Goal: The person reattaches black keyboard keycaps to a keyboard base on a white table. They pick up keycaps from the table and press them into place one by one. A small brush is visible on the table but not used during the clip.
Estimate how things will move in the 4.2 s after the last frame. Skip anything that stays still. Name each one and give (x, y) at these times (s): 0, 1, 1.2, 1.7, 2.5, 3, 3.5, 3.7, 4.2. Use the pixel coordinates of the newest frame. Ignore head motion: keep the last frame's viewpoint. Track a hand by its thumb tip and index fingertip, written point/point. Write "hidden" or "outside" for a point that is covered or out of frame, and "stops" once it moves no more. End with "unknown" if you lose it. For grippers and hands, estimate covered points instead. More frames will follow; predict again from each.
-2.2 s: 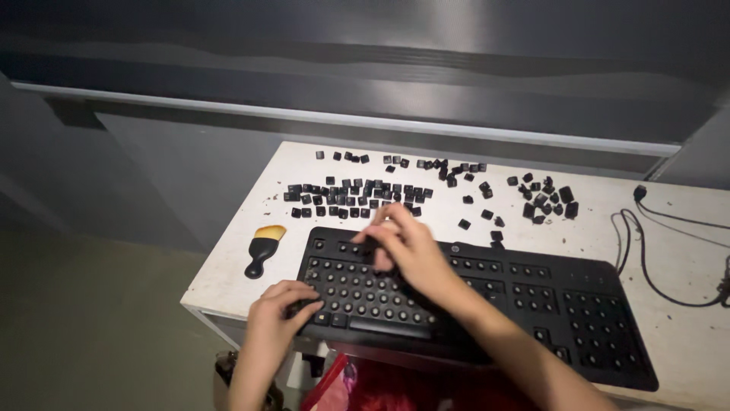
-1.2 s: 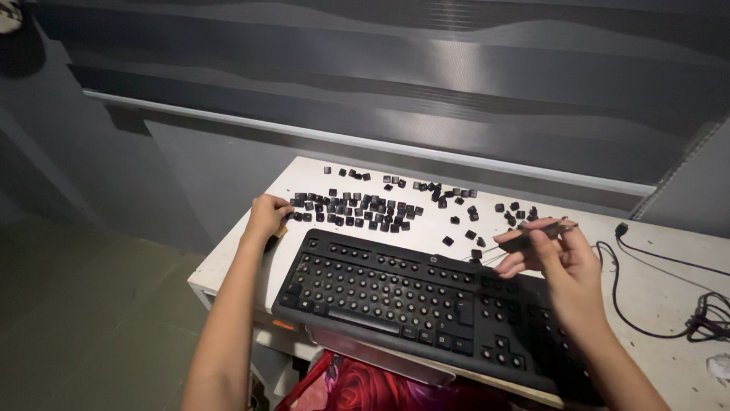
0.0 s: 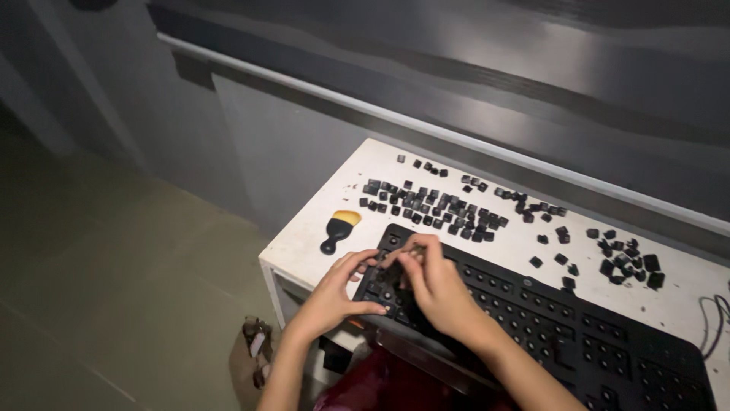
wire keycap puller with black handle: (396, 267) (397, 267) (397, 267) (397, 255) (399, 258) (390, 262) (417, 256) (414, 257) (400, 260)
left hand: (385, 315)/(377, 252) (378, 317)/(372, 250) (380, 317)/(374, 251) (380, 316)/(374, 250) (382, 317)/(376, 248) (395, 306)/(383, 271) (389, 316)/(378, 260) stops
right hand: (405, 258)/(409, 247) (403, 259)/(409, 244) (403, 257)/(409, 241) (404, 245)/(411, 233) (412, 237)/(415, 232) (398, 248)/(405, 230) (422, 236)/(430, 219) (416, 240)/(430, 232) (401, 248)/(413, 244)

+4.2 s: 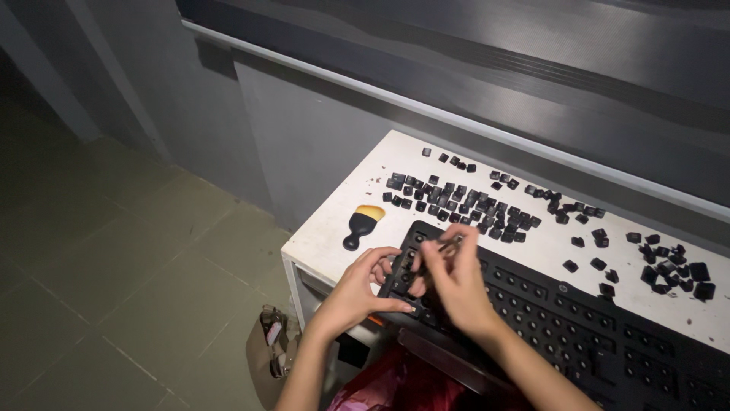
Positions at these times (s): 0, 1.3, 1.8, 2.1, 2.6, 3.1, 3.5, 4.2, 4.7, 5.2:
small black brush with yellow bristles: (363, 225) (363, 225) (363, 225) (363, 225) (363, 225) (363, 225) (357, 220) (444, 273) (549, 359) (563, 367)
wire keycap puller with black handle: (428, 257) (367, 258) (356, 215) (412, 262) (472, 277) (621, 303) (697, 309) (725, 340) outside outside
black keycap: hidden hidden hidden (426, 284) (452, 284) (391, 195) (404, 211) stops
left hand: (411, 314)/(400, 254) (412, 279)/(406, 267) (400, 279)/(397, 270) (420, 291)/(406, 269) (410, 286)/(412, 267) (369, 191)/(371, 185) (371, 224)/(345, 207) (441, 258)/(431, 248) (577, 356)/(558, 341) (571, 369)/(560, 355)
right hand: (429, 245)/(441, 241) (359, 262)/(372, 259) (349, 218)/(364, 221) (413, 225)/(409, 229) (488, 266)/(471, 263) (657, 297)/(626, 291) outside/(704, 300) (729, 340)/(706, 325) outside/(710, 336) outside/(717, 333)

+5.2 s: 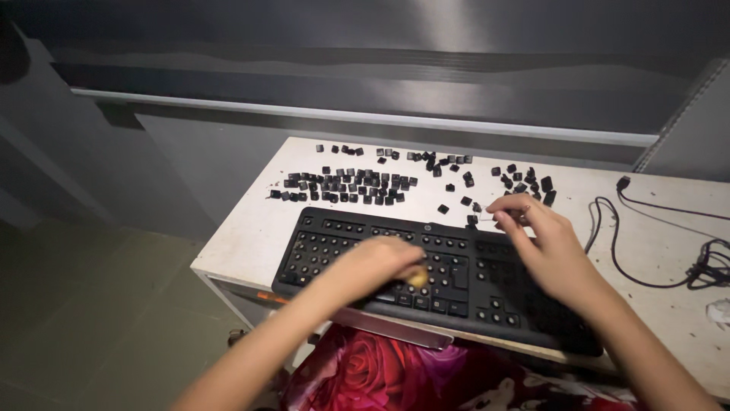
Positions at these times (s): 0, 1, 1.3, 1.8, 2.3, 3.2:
small black brush with yellow bristles: (413, 275) (415, 273) (363, 267) (407, 267) (410, 256) (383, 255)
wire keycap puller with black handle: (509, 218) (496, 213) (501, 210) (500, 209) (498, 212) (494, 210)
left hand: (415, 274)/(406, 266) (425, 270)/(415, 258) (369, 262)/(360, 256) (403, 264)/(413, 257) (415, 261)/(412, 250) (381, 259)/(380, 249)
right hand: (501, 217)/(494, 210) (486, 214)/(480, 206) (501, 208)/(492, 201) (500, 208)/(492, 200) (496, 211)/(489, 203) (492, 207)/(485, 201)

